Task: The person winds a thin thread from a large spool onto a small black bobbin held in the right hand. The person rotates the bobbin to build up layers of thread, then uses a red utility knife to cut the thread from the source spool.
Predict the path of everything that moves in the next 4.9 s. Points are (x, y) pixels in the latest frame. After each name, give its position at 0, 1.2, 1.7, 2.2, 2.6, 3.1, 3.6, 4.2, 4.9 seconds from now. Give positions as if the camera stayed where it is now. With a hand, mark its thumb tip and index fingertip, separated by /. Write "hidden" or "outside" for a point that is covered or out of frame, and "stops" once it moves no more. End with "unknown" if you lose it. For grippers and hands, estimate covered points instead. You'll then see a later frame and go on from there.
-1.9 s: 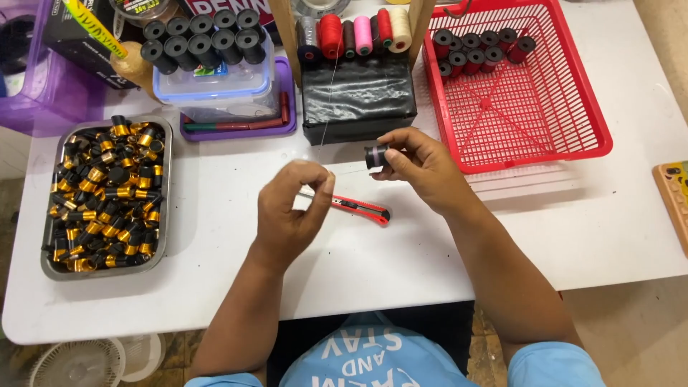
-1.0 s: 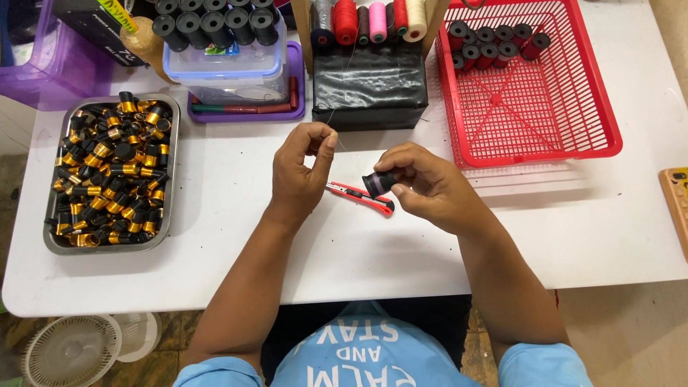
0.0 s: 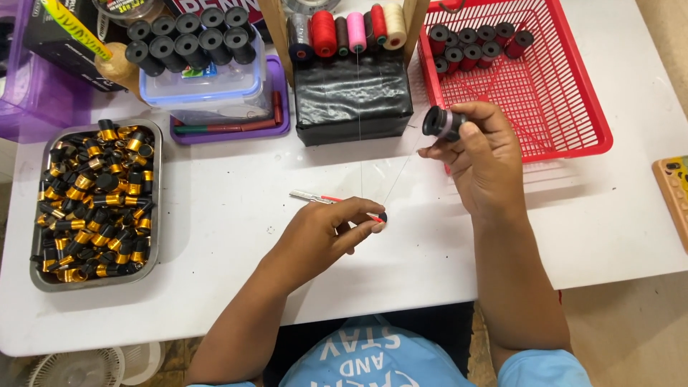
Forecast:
small black bobbin: (444, 124) (362, 188) (361, 195) (381, 187) (441, 120) (424, 124) (394, 145) (358, 192) (366, 207)
thin thread strand: (371, 204) (309, 152) (314, 153) (326, 156) (366, 186) (369, 203) (345, 194) (305, 155) (310, 157)
left hand: (373, 228)/(384, 211) (305, 154)/(308, 159) (311, 154)/(314, 157) (324, 157)/(327, 161) (361, 201)/(369, 186) (368, 215)/(371, 219) (345, 205)/(344, 208) (298, 159)/(300, 163) (310, 156)/(313, 160)
right hand: (466, 126)/(460, 108) (374, 197)/(365, 171) (377, 203)/(363, 181) (397, 193)/(389, 168) (461, 131)/(459, 105) (438, 129)/(437, 108) (404, 150)/(402, 129) (372, 201)/(360, 181) (380, 212)/(371, 198)

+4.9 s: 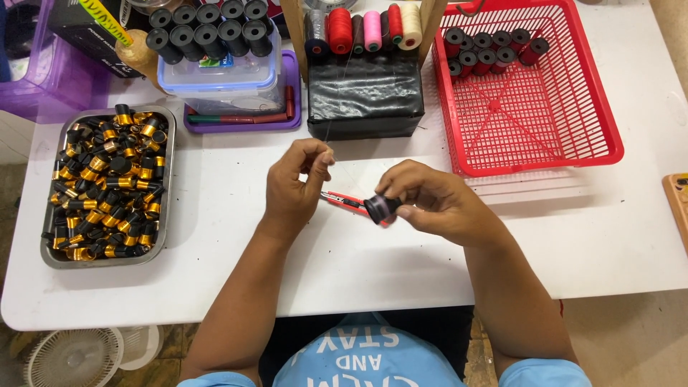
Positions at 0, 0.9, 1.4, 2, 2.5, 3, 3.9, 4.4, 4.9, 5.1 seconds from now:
small black bobbin: (383, 206) (441, 134) (373, 190) (370, 196) (427, 173) (463, 117) (397, 155) (368, 191) (369, 201) (369, 204)
thin thread strand: (328, 153) (384, 212) (335, 181) (331, 147) (361, 175) (380, 188) (349, 177) (327, 147) stops
left hand: (328, 152)/(330, 156) (382, 230)/(386, 224) (337, 183)/(334, 187) (326, 149)/(326, 150) (360, 176)/(356, 175) (375, 193)/(377, 181) (350, 185)/(348, 185) (320, 148)/(322, 150) (325, 145)/(329, 147) (325, 145)/(329, 147)
right hand: (397, 212)/(388, 197) (457, 137)/(456, 122) (384, 196)/(378, 179) (380, 204)/(370, 184) (442, 178)/(433, 156) (480, 123)/(478, 108) (402, 165)/(402, 142) (376, 198)/(370, 182) (378, 210)/(372, 191) (379, 212)/(372, 193)

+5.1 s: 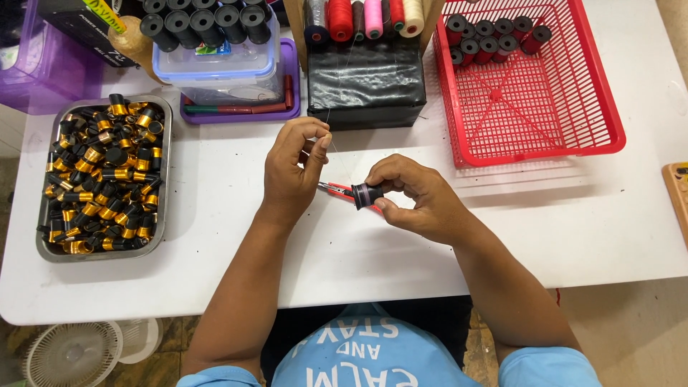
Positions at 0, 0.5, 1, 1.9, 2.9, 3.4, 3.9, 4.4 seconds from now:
small black bobbin: (368, 195) (427, 166) (457, 121) (377, 184) (451, 147) (434, 132) (381, 174) (379, 189)
thin thread strand: (329, 134) (354, 154) (382, 203) (319, 142) (365, 162) (382, 205) (340, 172) (336, 148)
left hand: (323, 136)/(327, 138) (355, 156)/(356, 155) (381, 213)/(385, 208) (315, 145)/(317, 151) (369, 188)/(370, 157) (385, 217)/(392, 211) (345, 179)/(342, 178) (330, 149)/(333, 152)
right hand: (378, 203)/(371, 184) (443, 173)/(436, 151) (476, 123)/(474, 110) (386, 189)/(378, 167) (474, 149)/(465, 127) (445, 130)/(444, 117) (389, 183)/(387, 157) (389, 197)/(382, 173)

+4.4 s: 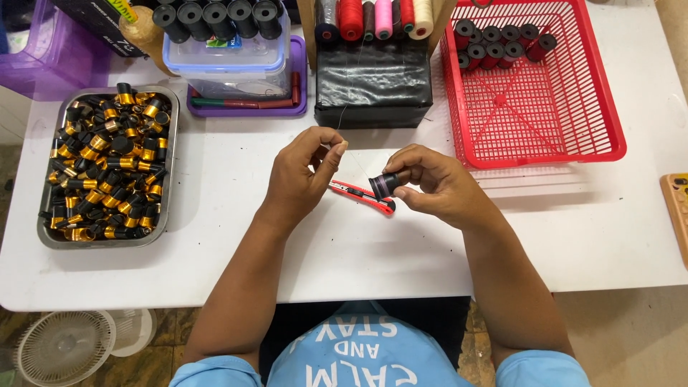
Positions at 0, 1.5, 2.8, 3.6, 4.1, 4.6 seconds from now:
small black bobbin: (386, 185) (424, 139) (379, 191) (471, 123) (428, 141) (379, 187)
thin thread strand: (345, 143) (385, 204) (338, 139) (387, 185) (377, 201) (333, 139)
left hand: (339, 143)/(341, 147) (387, 228)/(398, 215) (337, 143)/(337, 148) (379, 216)/(385, 190) (379, 214)/(383, 209) (330, 143)/(331, 148)
right hand: (395, 193)/(389, 170) (436, 141)/(437, 126) (389, 200)/(384, 177) (494, 129)/(491, 113) (436, 144)/(439, 128) (388, 197)/(382, 173)

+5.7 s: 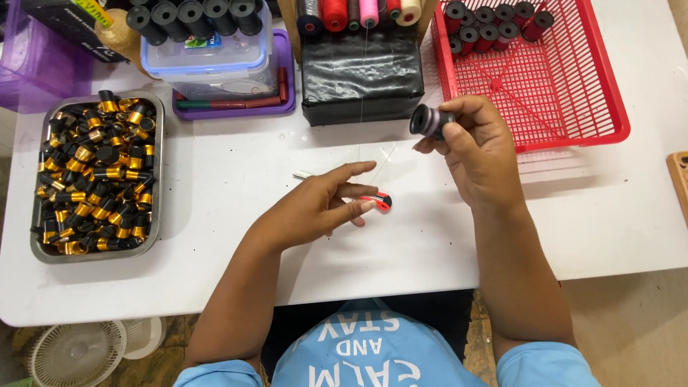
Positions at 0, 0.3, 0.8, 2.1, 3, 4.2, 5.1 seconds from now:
small black bobbin: (432, 121) (419, 125) (375, 160) (372, 182) (448, 115) (373, 184) (439, 115)
thin thread strand: (372, 177) (374, 191) (339, 160) (332, 142) (373, 202) (309, 121) (377, 182)
left hand: (369, 206)/(374, 169) (375, 211)/(381, 197) (341, 169)/(342, 167) (328, 142)/(329, 146) (367, 231)/(376, 217) (306, 121)/(308, 127) (375, 185)/(375, 182)
right hand: (449, 126)/(446, 105) (430, 126)/(430, 110) (384, 170)/(382, 146) (383, 188)/(377, 167) (468, 118)/(466, 105) (383, 189)/(377, 168) (460, 117)/(455, 104)

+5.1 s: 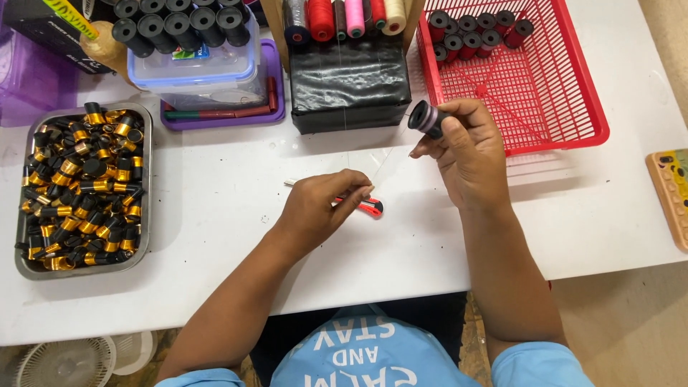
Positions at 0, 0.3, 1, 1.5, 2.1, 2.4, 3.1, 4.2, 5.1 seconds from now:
small black bobbin: (430, 119) (410, 129) (363, 177) (378, 180) (442, 123) (429, 127) (361, 187) (406, 157) (367, 172)
thin thread strand: (371, 186) (370, 190) (332, 147) (343, 162) (365, 187) (367, 209) (315, 152) (354, 173) (341, 164)
left hand: (369, 189)/(369, 186) (369, 193)/(371, 189) (330, 149)/(330, 151) (342, 161)/(344, 162) (361, 217)/(367, 189) (366, 226)/(373, 218) (316, 157)/(315, 164) (353, 177)/(354, 175) (343, 169)/(343, 167)
right hand: (450, 120)/(445, 108) (423, 126)/(422, 117) (372, 189)/(367, 168) (386, 188)/(383, 165) (459, 126)/(460, 110) (443, 127)/(445, 113) (369, 196)/(364, 172) (422, 164)/(415, 139) (375, 181)/(371, 159)

